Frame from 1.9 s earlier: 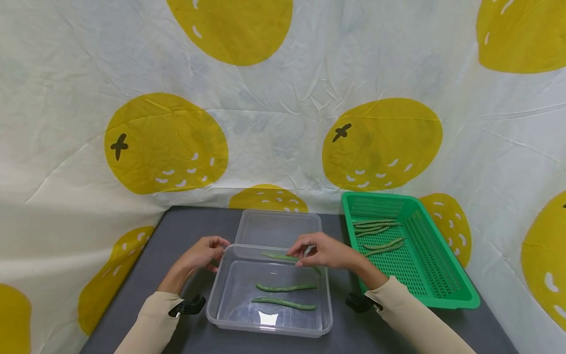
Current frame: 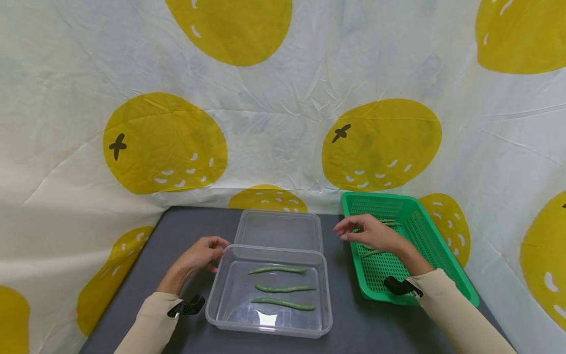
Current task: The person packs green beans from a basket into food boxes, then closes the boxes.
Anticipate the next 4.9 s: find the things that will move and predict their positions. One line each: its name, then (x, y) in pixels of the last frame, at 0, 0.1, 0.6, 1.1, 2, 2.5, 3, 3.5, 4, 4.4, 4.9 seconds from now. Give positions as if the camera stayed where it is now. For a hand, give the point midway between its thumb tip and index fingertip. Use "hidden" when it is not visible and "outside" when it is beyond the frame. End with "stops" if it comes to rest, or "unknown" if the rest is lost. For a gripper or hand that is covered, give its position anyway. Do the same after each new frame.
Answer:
green bean: hidden hidden hidden hidden (382, 233) (381, 234) (379, 231) (375, 228) (365, 229) (356, 235) (343, 241)
right hand: (346, 236) (349, 232) (361, 226) (370, 224) (379, 233) (380, 233) (379, 231) (375, 230) (363, 231) (355, 237) (341, 244)

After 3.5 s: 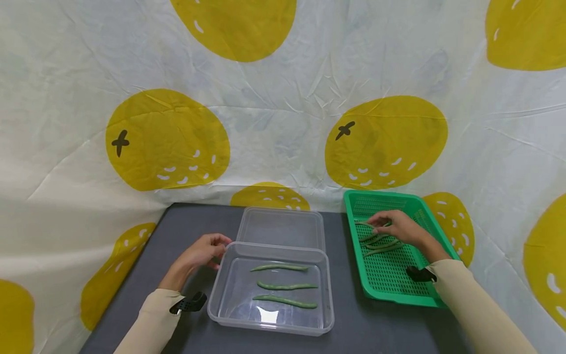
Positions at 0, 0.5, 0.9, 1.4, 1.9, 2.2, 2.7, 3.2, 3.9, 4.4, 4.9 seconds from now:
green bean: (378, 227) (368, 228) (359, 234) (345, 239) (329, 250) (319, 256) (301, 263) (287, 269) (284, 293) stops
right hand: (378, 229) (366, 230) (357, 236) (344, 243) (327, 253) (318, 259) (303, 268) (289, 275) (282, 271) (309, 259) (337, 240)

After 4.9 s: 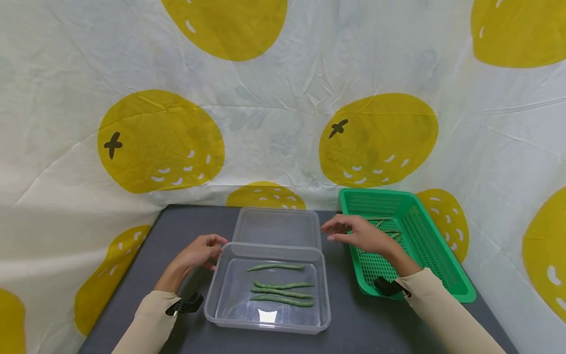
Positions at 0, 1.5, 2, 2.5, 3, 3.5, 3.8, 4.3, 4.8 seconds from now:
right hand: (333, 236) (366, 216) (371, 219) (372, 221) (373, 222) (376, 223) (377, 225) (381, 226) (382, 222)

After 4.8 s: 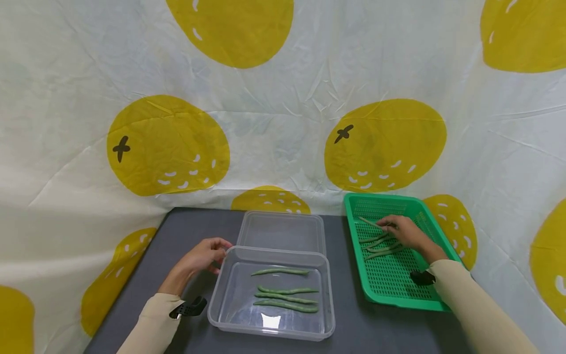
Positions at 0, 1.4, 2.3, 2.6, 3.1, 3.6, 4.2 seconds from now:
green bean: (379, 227) (365, 232) (345, 244) (334, 248) (318, 257) (303, 268) (288, 274)
right hand: (387, 228) (370, 233) (350, 247) (340, 251) (323, 259) (306, 271) (292, 277)

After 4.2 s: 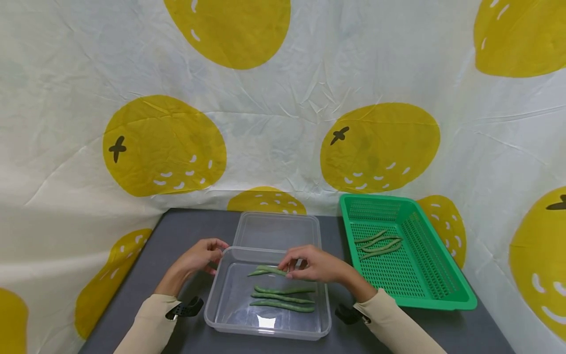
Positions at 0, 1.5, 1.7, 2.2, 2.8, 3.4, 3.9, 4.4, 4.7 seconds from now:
green bean: (285, 273) (281, 294) stops
right hand: (288, 276) (346, 240) (353, 235) (366, 227) (376, 231) (383, 239) stops

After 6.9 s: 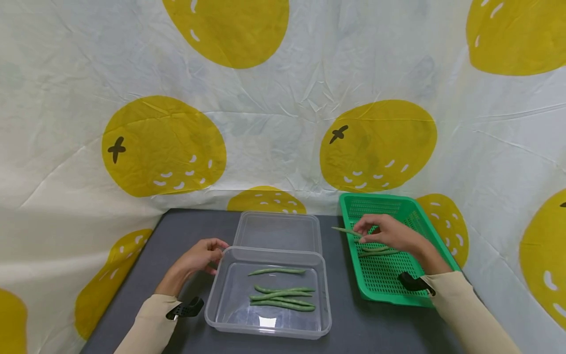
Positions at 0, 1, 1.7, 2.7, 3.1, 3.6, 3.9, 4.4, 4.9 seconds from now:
green bean: (356, 234) (337, 243) (314, 258) (285, 292) stops
right hand: (363, 238) (341, 248) (319, 263) (294, 275) (309, 269) (329, 260) (342, 250) (361, 235) (373, 234)

